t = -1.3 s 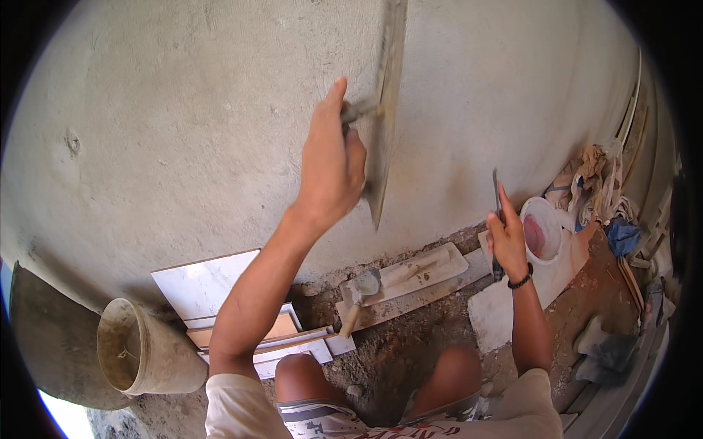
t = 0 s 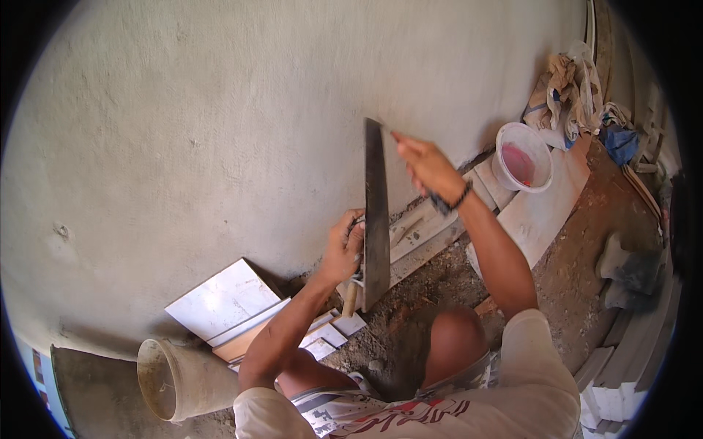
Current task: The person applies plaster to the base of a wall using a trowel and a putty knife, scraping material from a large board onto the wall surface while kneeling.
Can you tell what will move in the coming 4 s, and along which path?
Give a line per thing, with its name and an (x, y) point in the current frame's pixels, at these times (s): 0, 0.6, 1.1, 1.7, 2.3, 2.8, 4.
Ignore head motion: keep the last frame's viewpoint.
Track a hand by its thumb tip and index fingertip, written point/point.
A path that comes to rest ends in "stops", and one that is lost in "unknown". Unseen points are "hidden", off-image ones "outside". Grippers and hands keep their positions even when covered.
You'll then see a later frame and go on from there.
large rectangular steel plastering trowel: (375, 217) (354, 225) (375, 249) (325, 235) (354, 241) (375, 263) (361, 255)
dark-handled putty knife: (409, 156) (376, 269) (410, 178) (357, 253) (472, 254) (527, 169) hidden
left hand: (363, 223)/(370, 216) (342, 233)/(350, 226) (356, 258)/(360, 250) (320, 243)/(328, 236) (333, 256)/(338, 245) (358, 279)/(358, 256) (371, 269)/(363, 256)
right hand: (403, 153)/(400, 140) (389, 288)/(378, 257) (383, 151)/(381, 140) (372, 273)/(362, 245) (467, 238)/(467, 230) (533, 179)/(532, 167) (461, 263)/(458, 258)

